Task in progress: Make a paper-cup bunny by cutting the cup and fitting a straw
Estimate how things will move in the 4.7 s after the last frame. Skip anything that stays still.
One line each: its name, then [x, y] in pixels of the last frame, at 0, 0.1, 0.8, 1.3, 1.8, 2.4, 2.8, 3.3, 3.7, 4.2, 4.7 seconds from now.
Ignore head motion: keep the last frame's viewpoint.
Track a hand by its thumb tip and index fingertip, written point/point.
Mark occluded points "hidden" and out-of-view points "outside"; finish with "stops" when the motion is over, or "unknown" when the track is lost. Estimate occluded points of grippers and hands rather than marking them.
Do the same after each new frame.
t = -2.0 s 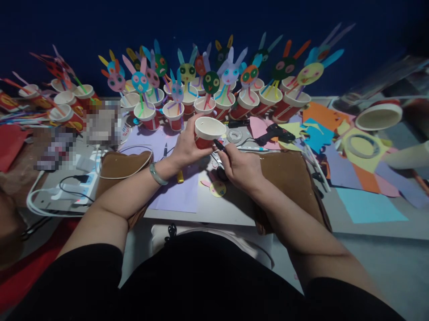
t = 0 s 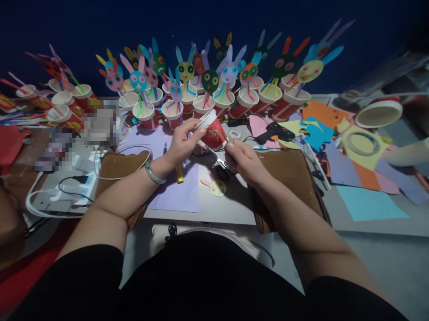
left hand: [208, 128]/[207, 131] [209, 128]/[208, 132] [214, 135]/[212, 133] stops

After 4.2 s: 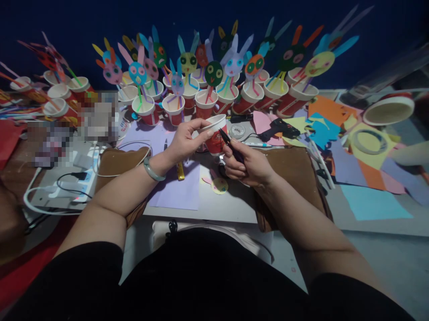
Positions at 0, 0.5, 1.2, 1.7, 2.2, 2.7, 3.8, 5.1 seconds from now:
red paper cup: [214, 134] [215, 132] [214, 138] [210, 143] [207, 148] [206, 151] [203, 156] [212, 145]
small dark snips: [229, 143] [229, 143] [230, 144] [229, 147] [227, 152] [225, 154] [223, 157] [223, 144]
left hand: [218, 130]/[214, 132] [218, 131]/[214, 132] [216, 128]/[212, 134] [216, 131]/[206, 138] [213, 137]/[204, 141] [214, 141]/[201, 145] [212, 145]/[199, 148] [215, 131]/[208, 136]
right hand: [225, 136]/[229, 152] [226, 134]/[231, 152] [225, 137]/[230, 152] [225, 142]/[232, 157] [222, 146]/[230, 161] [221, 149]/[230, 163] [220, 152]/[230, 166] [222, 148]/[229, 159]

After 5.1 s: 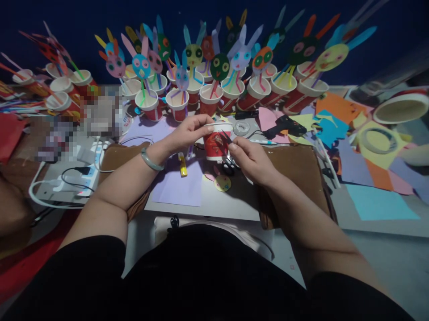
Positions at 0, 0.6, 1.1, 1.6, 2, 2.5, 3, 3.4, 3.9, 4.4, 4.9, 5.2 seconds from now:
left hand: [221, 127]/[212, 132] [224, 128]/[216, 134] [224, 128]/[216, 134] [225, 130]/[217, 136] [225, 131]/[218, 137] [225, 131]/[217, 138] [224, 131]/[216, 136] [223, 128]/[218, 132] [220, 129]/[214, 133] [218, 130]/[212, 134] [217, 135]/[212, 137] [217, 137]/[213, 140]
right hand: [227, 144]/[234, 156] [226, 146]/[225, 141] [226, 147]/[226, 144] [226, 146]/[227, 145] [226, 146]/[228, 145] [226, 146]/[227, 146] [228, 142]/[228, 148] [230, 140]/[231, 148] [226, 148]/[229, 153] [227, 149]/[229, 153] [224, 151]/[227, 153] [225, 153]/[228, 156]

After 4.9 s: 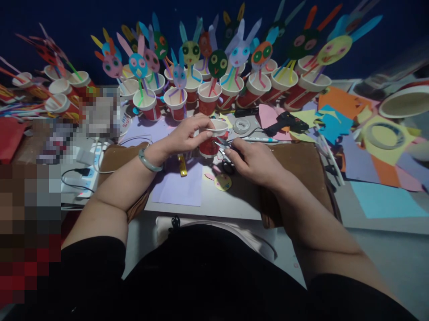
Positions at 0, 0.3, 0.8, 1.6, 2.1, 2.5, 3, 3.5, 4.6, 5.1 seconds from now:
red paper cup: [210, 140] [210, 140] [212, 141] [214, 140] [215, 141] [215, 140] [217, 151] [216, 157] [219, 138] [233, 138]
small dark snips: [225, 144] [224, 146] [226, 145] [226, 142] [227, 142] [241, 130] [236, 142] [234, 145] [245, 134] [253, 133]
left hand: [215, 134]/[211, 136] [215, 136]/[212, 139] [216, 134]/[211, 137] [216, 132]/[210, 134] [216, 131]/[211, 133] [215, 127]/[210, 131] [223, 138]/[217, 142] [226, 145]/[220, 149] [218, 120]/[212, 129] [237, 119]/[224, 125]
right hand: [223, 150]/[226, 152] [224, 152]/[227, 155] [226, 150]/[240, 159] [225, 146]/[240, 158] [226, 148]/[236, 157] [236, 136]/[240, 146] [227, 148]/[224, 143] [228, 152]/[226, 145] [221, 143]/[235, 125] [232, 140]/[231, 136]

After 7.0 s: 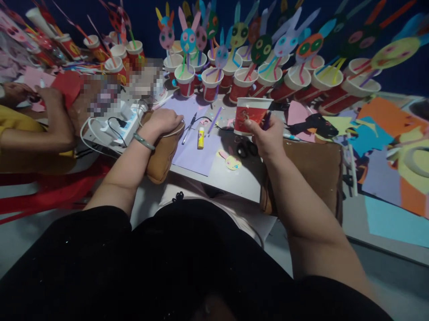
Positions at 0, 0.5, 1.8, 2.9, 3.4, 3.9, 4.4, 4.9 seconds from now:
red paper cup: [251, 116] [249, 117] [240, 109] hidden [241, 109] stops
small dark snips: [267, 119] [265, 120] [251, 119] [254, 118] [254, 118] [256, 118] [257, 117] [259, 116]
left hand: [182, 116]/[172, 120] [237, 106]/[233, 96] [246, 113]/[241, 99] unknown
right hand: [243, 121]/[246, 118] [242, 120]/[246, 117] [254, 106]/[248, 127] [257, 102]/[251, 127] [255, 104]/[251, 128] [255, 104]/[251, 127] [256, 106]/[253, 126] [259, 103]/[256, 124]

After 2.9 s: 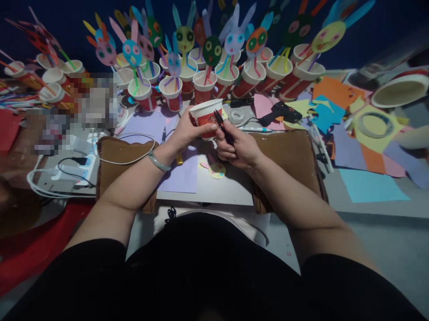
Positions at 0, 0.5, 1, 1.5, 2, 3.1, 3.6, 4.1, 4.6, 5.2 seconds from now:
right hand: [221, 110]/[222, 135] [220, 112]/[223, 135] [220, 112]/[223, 134] [221, 113]/[224, 133] [223, 110]/[227, 131] [224, 111]/[229, 133] stops

